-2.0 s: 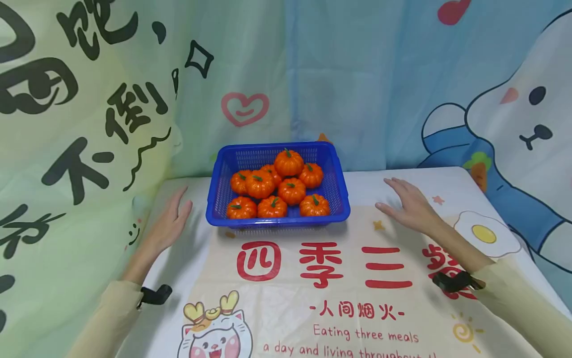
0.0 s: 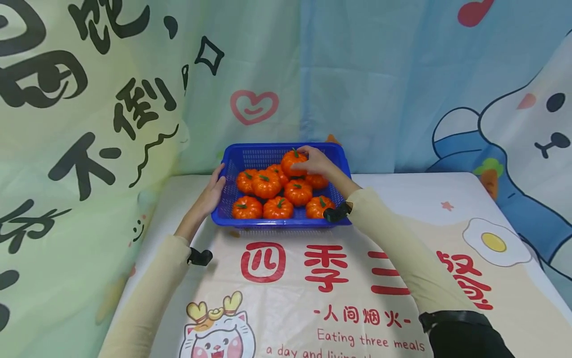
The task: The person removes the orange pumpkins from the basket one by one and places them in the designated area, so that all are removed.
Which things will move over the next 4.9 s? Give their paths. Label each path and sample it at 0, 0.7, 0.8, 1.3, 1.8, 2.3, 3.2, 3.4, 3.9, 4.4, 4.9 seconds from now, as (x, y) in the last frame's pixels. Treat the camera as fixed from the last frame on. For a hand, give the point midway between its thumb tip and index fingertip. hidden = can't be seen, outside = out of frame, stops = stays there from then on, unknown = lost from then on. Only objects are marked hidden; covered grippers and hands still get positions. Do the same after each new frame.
small orange pumpkin: (294, 163) (294, 163) (294, 163) (293, 162) (292, 163) (290, 164) (296, 199) (303, 208) (311, 228) (318, 234) (330, 229)
right hand: (301, 160) (298, 159) (297, 159) (296, 159) (295, 159) (292, 160) (297, 196) (304, 205) (311, 225) (319, 231) (333, 224)

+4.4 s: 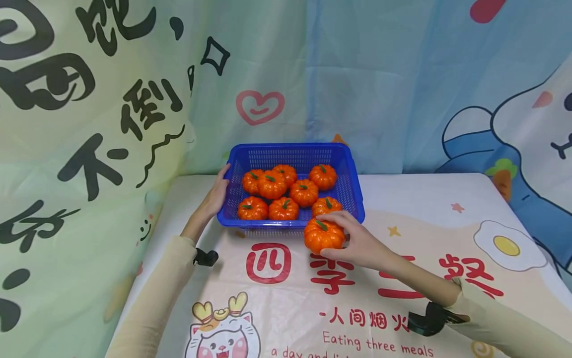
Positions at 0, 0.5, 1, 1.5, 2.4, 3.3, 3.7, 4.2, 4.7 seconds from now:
small orange pumpkin: (324, 236) (336, 231) (349, 225) (373, 202) (377, 185) stops
right hand: (325, 233) (339, 226) (353, 219) (379, 196) (385, 181) stops

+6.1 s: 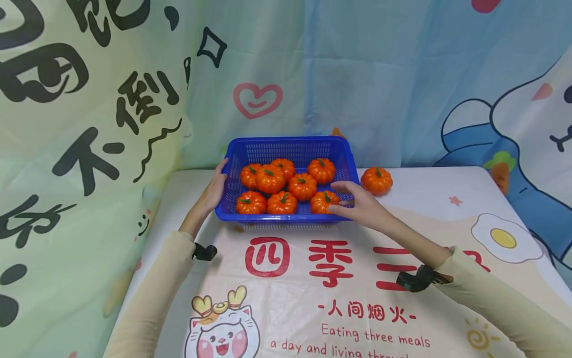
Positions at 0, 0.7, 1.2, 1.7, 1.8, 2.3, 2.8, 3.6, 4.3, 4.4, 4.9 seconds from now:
small orange pumpkin: (270, 179) (270, 179) (270, 179) (270, 179) (270, 179) (264, 180) (268, 181) (296, 193) (311, 239) (312, 241) (329, 226)
right hand: (335, 196) (302, 184) (279, 175) (277, 176) (277, 176) (271, 178) (274, 179) (308, 189) (322, 233) (323, 235) (339, 220)

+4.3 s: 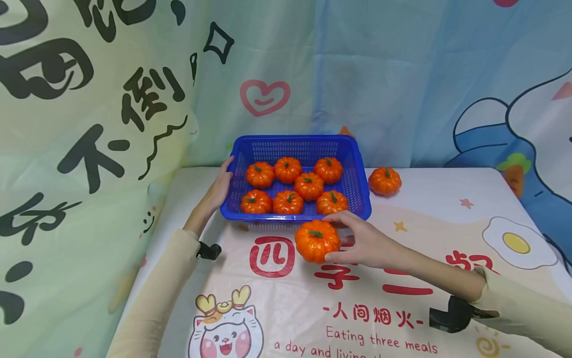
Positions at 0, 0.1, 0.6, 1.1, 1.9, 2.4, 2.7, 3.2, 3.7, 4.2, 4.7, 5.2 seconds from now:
small orange pumpkin: (317, 241) (318, 243) (336, 228) (383, 183) (428, 171) (418, 181) stops
right hand: (329, 235) (329, 237) (347, 222) (393, 181) (440, 170) (429, 180) (428, 181) (428, 181) (428, 180) (432, 168) (382, 180) (355, 193)

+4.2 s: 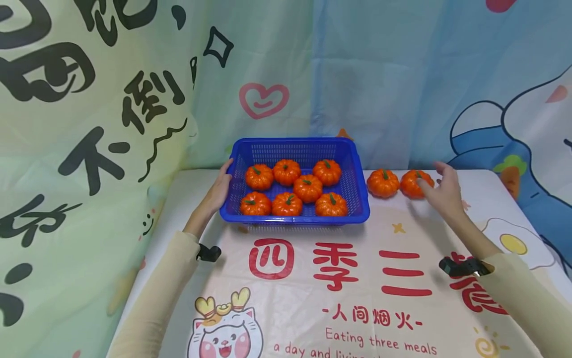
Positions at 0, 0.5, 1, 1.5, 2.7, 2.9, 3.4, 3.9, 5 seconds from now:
small orange pumpkin: (307, 188) (307, 188) (307, 188) (307, 188) (307, 188) (306, 189) (306, 188) (306, 188) (325, 177)
right hand: (430, 170) (381, 181) (353, 195) (326, 189) (312, 187) (312, 186) (312, 187) (313, 188) (335, 176)

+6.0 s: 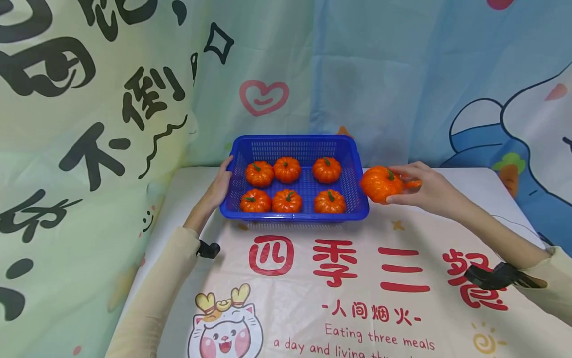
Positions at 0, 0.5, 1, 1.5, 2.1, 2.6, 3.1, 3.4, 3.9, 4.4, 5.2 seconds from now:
small orange pumpkin: (382, 185) (400, 191) (433, 188) (462, 184) (455, 184) stops
right hand: (392, 185) (409, 192) (436, 188) (466, 184) (463, 184) (463, 185) (462, 186) (464, 178) (430, 164) (381, 178) (344, 192)

